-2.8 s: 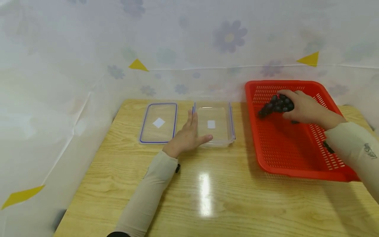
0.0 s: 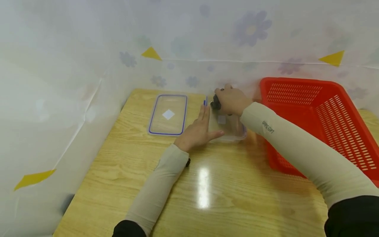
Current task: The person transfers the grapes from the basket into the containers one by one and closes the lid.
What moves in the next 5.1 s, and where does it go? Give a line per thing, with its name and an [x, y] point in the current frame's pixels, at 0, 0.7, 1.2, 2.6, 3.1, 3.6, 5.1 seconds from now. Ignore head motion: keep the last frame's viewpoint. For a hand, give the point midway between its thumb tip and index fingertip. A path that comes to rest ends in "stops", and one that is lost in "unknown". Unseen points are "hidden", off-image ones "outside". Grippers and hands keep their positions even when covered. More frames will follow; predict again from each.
bunch of dark grapes: [218, 102] [217, 112] [221, 118] [247, 125] stops
clear plastic lid with blue rim: [168, 115] [168, 115] [168, 115] [168, 115] [168, 115] [169, 115] [167, 96]
left hand: [217, 119] [217, 119] [218, 119] [191, 108] [169, 101] [162, 105] [147, 85]
right hand: [219, 103] [225, 114] [222, 117] [199, 97] [182, 98] [179, 104] [189, 87]

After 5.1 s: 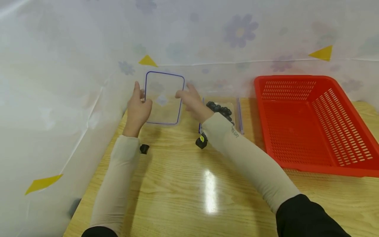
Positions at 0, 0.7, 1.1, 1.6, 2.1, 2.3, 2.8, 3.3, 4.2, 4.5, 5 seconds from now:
clear plastic lid with blue rim: [163, 99] [169, 95] [180, 95] [199, 102] [217, 109] [218, 111] [220, 112] stops
left hand: [144, 90] [148, 96] [163, 97] [180, 98] [200, 102] [202, 104] [205, 104] [206, 106] stops
right hand: [184, 89] [198, 82] [200, 90] [218, 96] [235, 105] [237, 105] [239, 106] [238, 109] [243, 112] stops

